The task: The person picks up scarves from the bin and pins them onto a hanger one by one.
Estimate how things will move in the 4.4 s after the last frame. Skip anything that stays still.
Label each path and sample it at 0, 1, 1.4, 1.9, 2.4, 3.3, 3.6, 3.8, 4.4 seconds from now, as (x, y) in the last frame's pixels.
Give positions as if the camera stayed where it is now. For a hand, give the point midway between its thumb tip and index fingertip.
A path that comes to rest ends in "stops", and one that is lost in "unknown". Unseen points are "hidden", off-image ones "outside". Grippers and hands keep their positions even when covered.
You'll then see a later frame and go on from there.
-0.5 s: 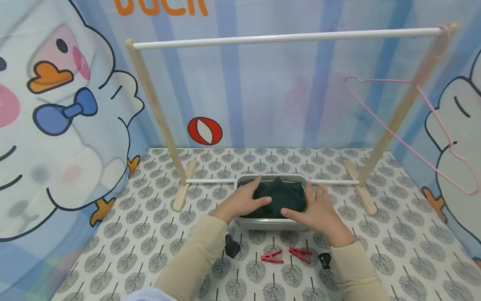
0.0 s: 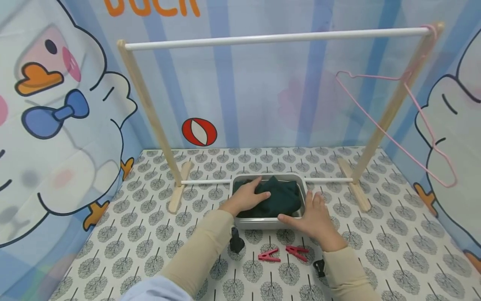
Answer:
dark green scarf: (275, 197) (277, 198) (277, 200) (279, 202) (274, 197) (270, 184) (268, 181) (268, 179) (270, 174)
left hand: (264, 182) (273, 188) (277, 194) (276, 197) (278, 187) (272, 164) (268, 159) (267, 156) (267, 146)

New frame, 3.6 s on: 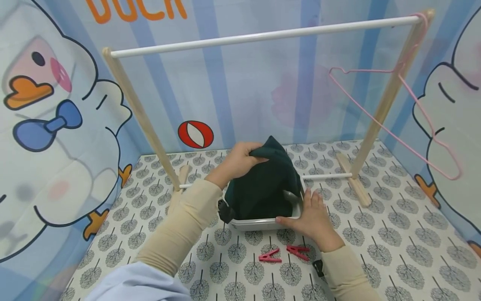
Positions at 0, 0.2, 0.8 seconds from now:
left hand: (264, 160) (263, 156) (262, 147)

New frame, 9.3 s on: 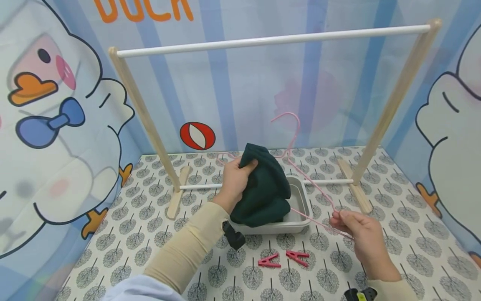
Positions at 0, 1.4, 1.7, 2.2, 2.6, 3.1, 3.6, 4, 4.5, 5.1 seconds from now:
dark green scarf: (262, 187) (257, 189) (256, 187) (256, 189) (259, 189) (259, 190) (258, 193) (259, 192) (251, 192) (250, 195)
pink wire hanger: (286, 161) (277, 161) (277, 159) (282, 158) (288, 156) (288, 157) (289, 159) (291, 158) (280, 161) (277, 164)
left hand: (256, 159) (244, 159) (242, 157) (224, 158) (235, 174) (240, 177) (237, 182) (234, 164) (223, 162) (220, 165)

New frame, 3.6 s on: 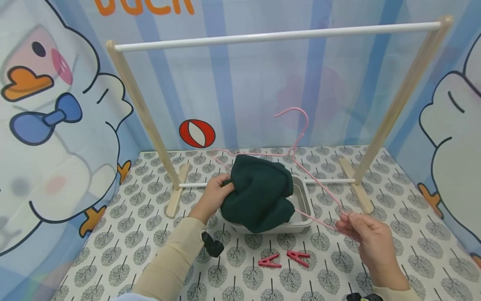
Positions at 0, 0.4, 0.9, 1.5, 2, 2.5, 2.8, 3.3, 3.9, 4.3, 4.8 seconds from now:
dark green scarf: (259, 192) (259, 192) (252, 191) (250, 194) (243, 185) (240, 186) (240, 187) (246, 189) (252, 193) (259, 193) (263, 194)
pink wire hanger: (291, 158) (293, 158) (282, 161) (278, 164) (279, 161) (273, 165) (272, 166) (272, 159) (252, 150) (266, 140) (268, 140)
left hand: (237, 181) (235, 163) (223, 160) (220, 164) (274, 199) (274, 205) (273, 201) (273, 185) (287, 193) (280, 191) (268, 183)
right hand: (337, 209) (334, 213) (333, 215) (332, 214) (332, 210) (329, 213) (328, 214) (326, 210) (311, 198) (321, 194) (324, 193)

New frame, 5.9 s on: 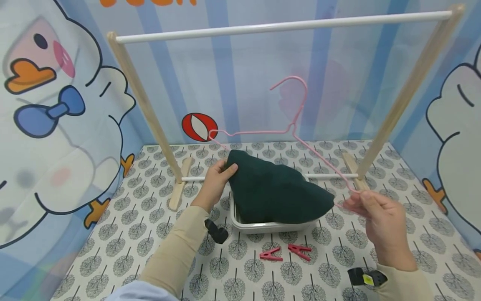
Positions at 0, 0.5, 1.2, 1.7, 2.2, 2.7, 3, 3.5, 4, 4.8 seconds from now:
dark green scarf: (274, 191) (273, 191) (273, 193) (272, 193) (270, 192) (264, 188) stops
pink wire hanger: (292, 135) (289, 138) (286, 141) (285, 142) (284, 147) (287, 144) (292, 141) (291, 140) (289, 139) (285, 139)
left hand: (237, 162) (234, 158) (236, 165) (241, 171) (238, 162) (232, 154) (226, 157) (225, 158) (227, 160) (227, 162)

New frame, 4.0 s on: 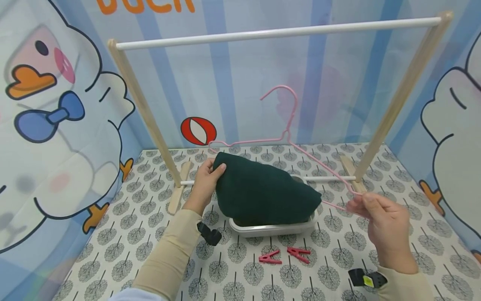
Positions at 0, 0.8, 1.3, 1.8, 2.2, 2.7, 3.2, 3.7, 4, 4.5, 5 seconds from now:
dark green scarf: (262, 191) (261, 192) (266, 187) (270, 181) (273, 177) (266, 188) (256, 190) (255, 192) (261, 193) (260, 188) (261, 181)
pink wire hanger: (286, 142) (282, 142) (296, 130) (308, 118) (310, 114) (282, 134) (267, 141) (262, 141) (252, 138) (257, 123) (261, 114)
left hand: (225, 163) (226, 165) (231, 168) (230, 168) (231, 172) (250, 162) (291, 192) (285, 182) (278, 171) (280, 184) (285, 188)
right hand: (350, 192) (348, 191) (360, 185) (370, 179) (372, 177) (344, 188) (335, 190) (331, 190) (317, 190) (319, 176) (324, 167)

